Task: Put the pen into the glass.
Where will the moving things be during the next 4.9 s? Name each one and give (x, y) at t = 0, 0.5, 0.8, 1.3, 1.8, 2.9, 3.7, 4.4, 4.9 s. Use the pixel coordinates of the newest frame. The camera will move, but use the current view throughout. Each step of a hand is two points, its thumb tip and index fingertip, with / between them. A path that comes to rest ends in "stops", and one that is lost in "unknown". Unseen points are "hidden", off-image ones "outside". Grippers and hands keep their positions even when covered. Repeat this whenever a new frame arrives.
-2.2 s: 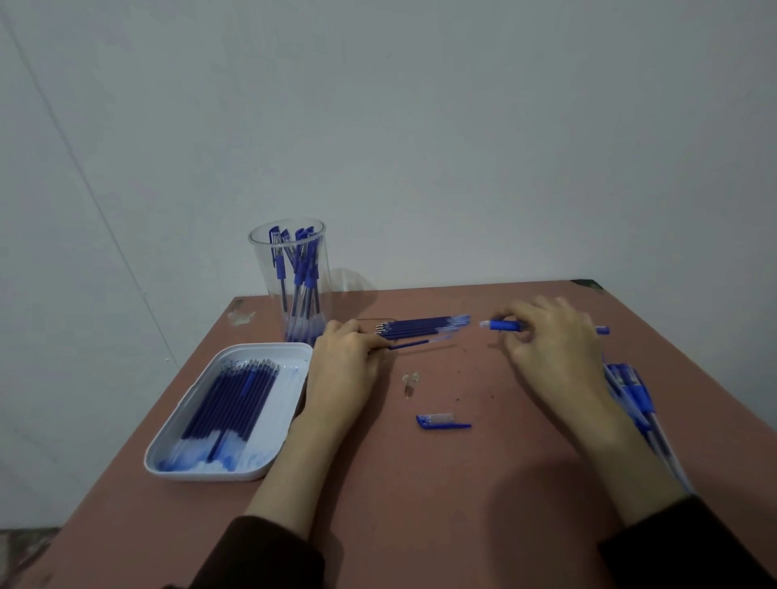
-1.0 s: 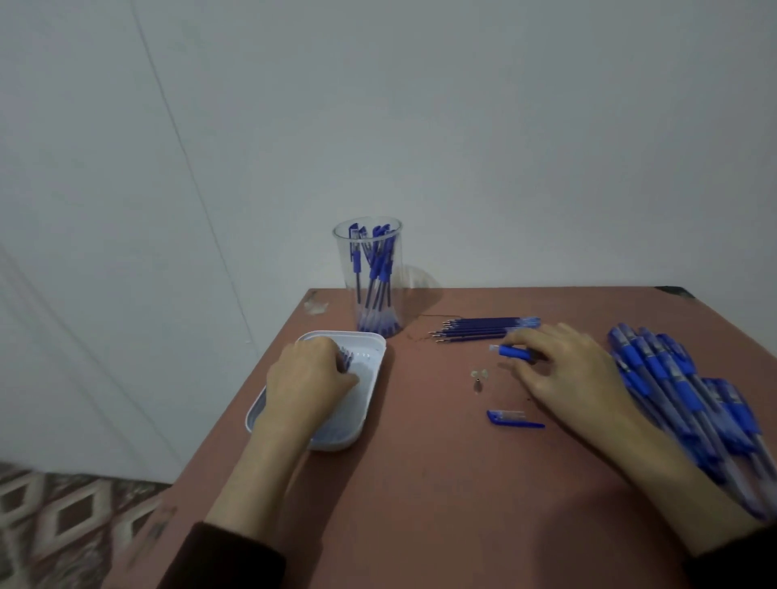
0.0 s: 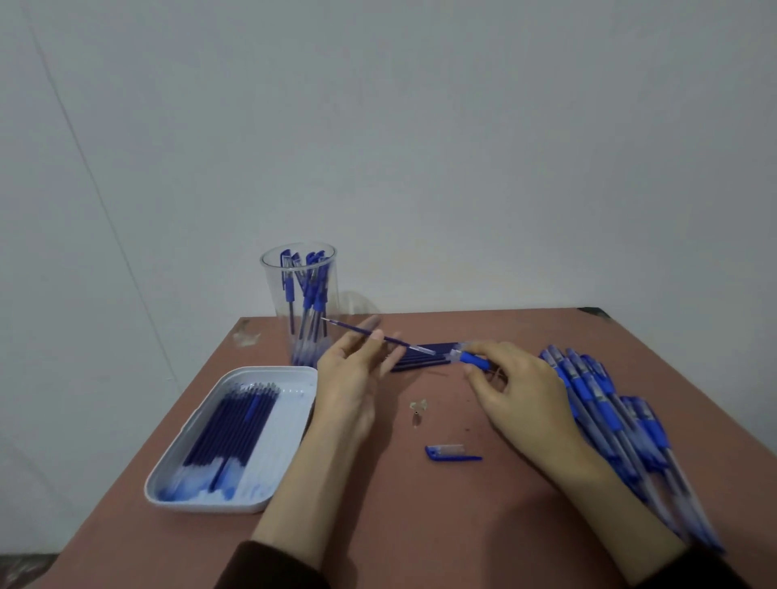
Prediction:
blue gel pen: (504, 374) (488, 386) (494, 366) (497, 373) (493, 376) (472, 374) (480, 376) (485, 369) (492, 372)
clear pen cap with blue clip: (450, 453) (450, 453) (450, 453) (450, 453) (450, 453) (450, 453) (450, 453) (409, 370) (420, 374)
small metal pen tip cone: (416, 419) (416, 419) (417, 404) (419, 377) (421, 349) (432, 333) (444, 336) (435, 360) hidden
blue ink refill: (379, 336) (410, 348) (477, 337) (494, 357) hidden hidden hidden hidden hidden
left hand: (383, 333)/(384, 318) (422, 352)/(422, 332) (435, 373)/(439, 348) (426, 412)/(434, 401) (426, 355)/(428, 343) (440, 343)/(442, 344) (459, 378)/(448, 362) (430, 375)/(432, 355) (436, 380)/(441, 364)
right hand: (470, 368)/(461, 354) (450, 375)/(443, 360) (477, 341)/(466, 331) (488, 334)/(472, 330) (457, 368)/(449, 353) (451, 350)/(445, 357) (460, 350)/(457, 359) (462, 366)/(447, 355) (467, 372)/(449, 364)

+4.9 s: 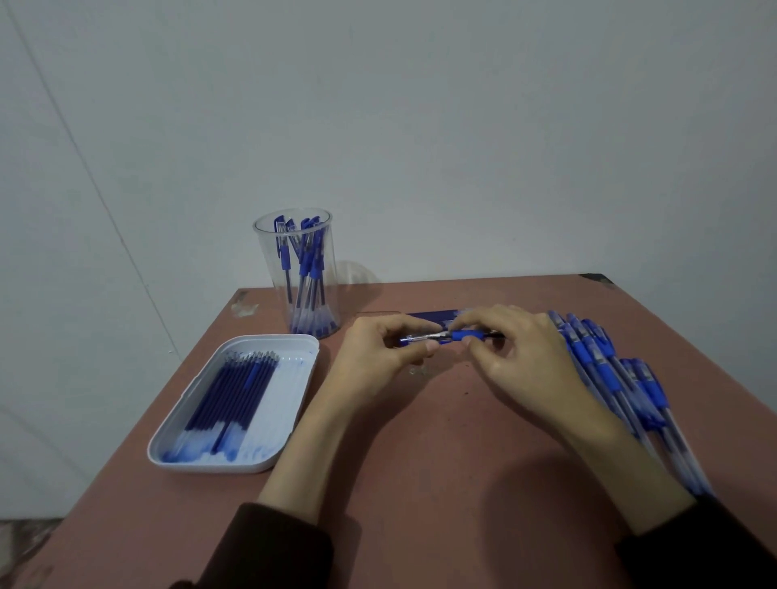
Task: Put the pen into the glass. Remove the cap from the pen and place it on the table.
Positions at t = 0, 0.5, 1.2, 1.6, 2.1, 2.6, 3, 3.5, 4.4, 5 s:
blue gel pen: (492, 335) (476, 345) (474, 348) (469, 350) (364, 263) (284, 205) (297, 262) hidden hidden hidden
clear pen cap with blue clip: (419, 339) (417, 349) (418, 351) (415, 350) (322, 227) (274, 162) hidden hidden hidden hidden
blue gel pen: hidden hidden hidden hidden hidden hidden hidden hidden (621, 347) (500, 367)
clear pen cap with blue clip: hidden hidden hidden hidden hidden hidden hidden hidden (587, 306) (440, 360)
left hand: (435, 345)/(440, 329) (438, 358)/(437, 343) (438, 359)/(437, 347) (435, 361)/(436, 346) (344, 243)/(336, 224) (278, 178)/(273, 135) (301, 216)/(294, 232) (439, 310)/(446, 304) (428, 338)/(439, 324) (427, 347)/(434, 345)
right hand: (467, 335)/(448, 328) (449, 350)/(441, 345) (446, 348)/(439, 347) (443, 350)/(435, 346) (437, 341)/(422, 298) (433, 349)/(420, 312) (433, 350)/(420, 316) (521, 331)/(510, 315) (588, 308)/(614, 321) (431, 361)/(417, 346)

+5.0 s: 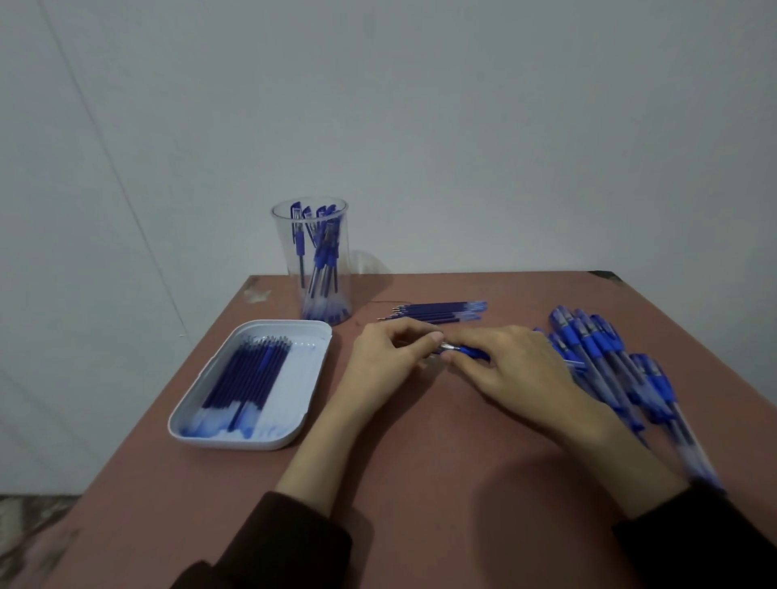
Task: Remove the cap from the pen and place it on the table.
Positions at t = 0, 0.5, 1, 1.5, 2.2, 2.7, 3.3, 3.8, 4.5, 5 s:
blue gel pen: (510, 357) (523, 343) (484, 362) (480, 338) (488, 340) (516, 333) (507, 343) (513, 331) (540, 325) (491, 347)
clear pen cap with blue clip: (452, 349) (448, 367) (463, 400) stops
small metal pen tip cone: hidden (473, 320) (442, 311) (435, 309) (433, 319) (432, 370) (436, 372) stops
blue ink refill: hidden hidden hidden hidden hidden hidden (484, 339) (451, 335) (439, 326) (430, 324)
left hand: (438, 336)/(445, 334) (444, 347)/(439, 359) (445, 312)/(462, 307) (431, 293)/(439, 292) (442, 312)/(429, 297) (440, 367)/(443, 334) (454, 341)/(451, 321) (434, 337)/(438, 323) (419, 319)/(418, 309) (404, 297)/(398, 295)
right hand: (442, 349)/(428, 334) (489, 338)/(484, 320) (453, 321)/(458, 359) (445, 324)/(443, 318) (445, 331)/(443, 318) (471, 320)/(474, 308) (456, 340)/(455, 332) (467, 341)/(460, 333) (493, 320)/(487, 312) (454, 337)/(448, 325)

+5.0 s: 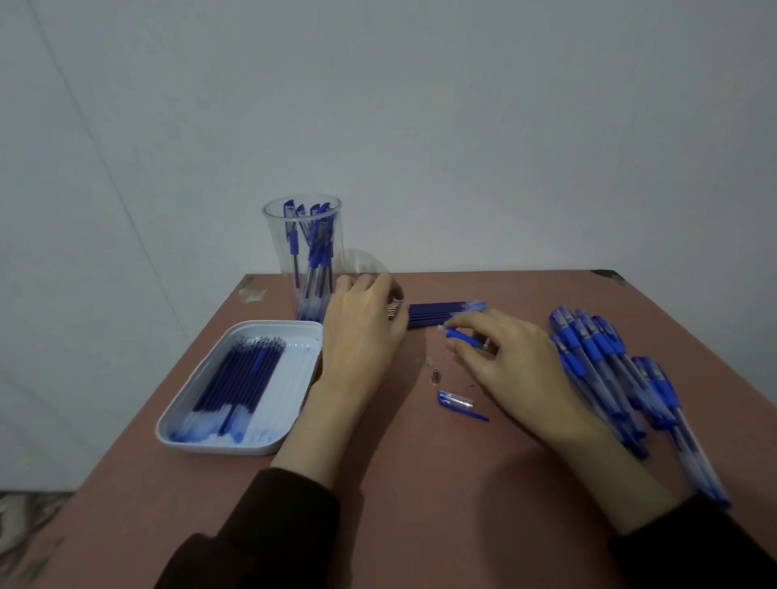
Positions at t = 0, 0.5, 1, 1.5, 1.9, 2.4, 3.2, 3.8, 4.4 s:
blue gel pen: (488, 350) (483, 360) (483, 350) (493, 347) (493, 347) (490, 350) (492, 344) (485, 347) (474, 342)
small metal pen tip cone: (436, 378) (436, 378) (436, 378) (436, 378) (436, 378) (436, 378) (409, 309) (422, 313) (424, 307)
blue ink refill: hidden (262, 377) (326, 298) (379, 301) (384, 305) (409, 310) (476, 335) (477, 342) hidden
left hand: (399, 298)/(393, 296) (266, 370)/(251, 386) (309, 275)/(315, 284) (373, 294)/(366, 289) (375, 295)/(371, 292) (407, 303)/(403, 297) (402, 303)/(414, 312) (416, 305)/(425, 313) (434, 312)/(434, 298)
right hand: (450, 339)/(445, 327) (441, 352)/(432, 340) (451, 342)/(437, 328) (459, 339)/(446, 328) (450, 340)/(445, 327) (447, 341)/(442, 324) (457, 331)/(448, 320) (450, 333)/(444, 323) (445, 328)/(442, 318)

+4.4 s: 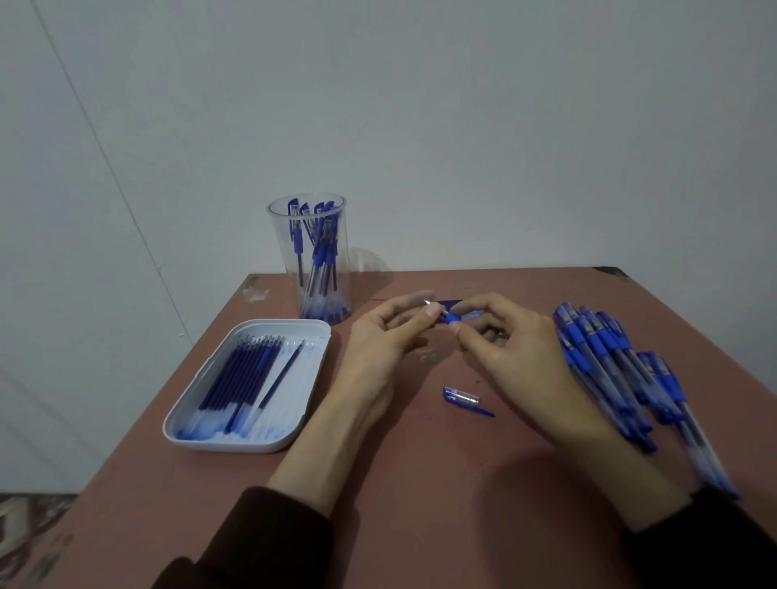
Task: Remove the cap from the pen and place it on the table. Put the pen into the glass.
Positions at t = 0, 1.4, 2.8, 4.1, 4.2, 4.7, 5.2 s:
blue gel pen: (480, 338) (485, 368) (485, 338) (286, 150) (302, 200) (324, 256) hidden
clear pen cap with blue clip: (465, 401) (465, 401) (429, 338) (266, 92) (292, 143) hidden hidden
left hand: (439, 309)/(439, 294) (440, 299)/(476, 302) (449, 344)/(449, 332) (284, 106)/(268, 62) (307, 155)/(297, 117) (335, 177)/(331, 195) (448, 332)/(457, 313)
right hand: (450, 324)/(448, 314) (457, 318)/(439, 338) (459, 338)/(447, 327) (454, 336)/(442, 318) (453, 337)/(441, 319) (462, 331)/(452, 315) (549, 328)/(560, 328)

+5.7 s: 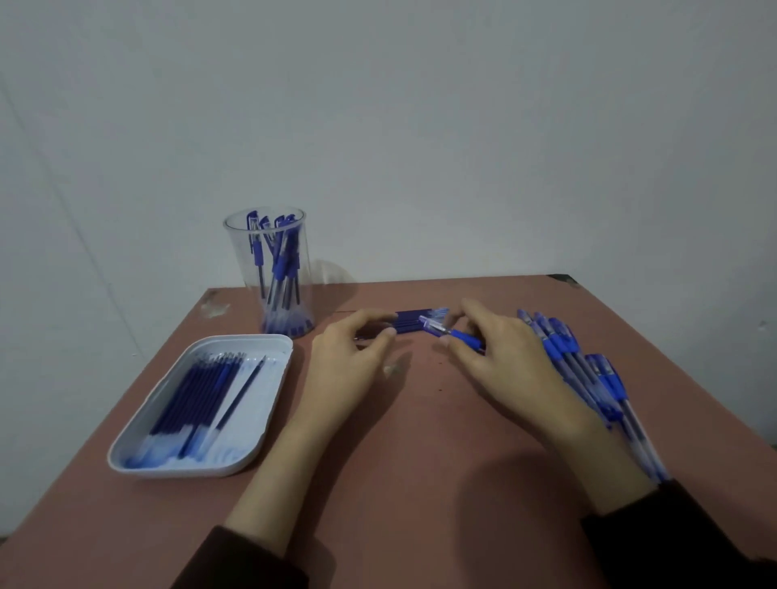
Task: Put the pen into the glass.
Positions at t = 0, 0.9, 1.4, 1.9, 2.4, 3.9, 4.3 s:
blue gel pen: (483, 349) (475, 345) (441, 373) (444, 352) (449, 353) (481, 348) (485, 346)
clear pen cap with blue clip: (433, 325) (437, 414) stops
small metal pen tip cone: hidden (429, 317) (396, 316) (401, 322) (399, 324) (403, 378) (403, 378)
left hand: (390, 329)/(401, 317) (435, 408)/(429, 400) (406, 320)/(419, 321) (398, 304)/(397, 306) (399, 323)/(388, 297) (401, 341)/(403, 340) (398, 347)/(405, 338)
right hand: (441, 336)/(446, 328) (440, 331)/(432, 322) (409, 330)/(402, 351) (404, 336)/(404, 331) (409, 340)/(408, 332) (442, 347)/(428, 342) (445, 349)/(433, 343)

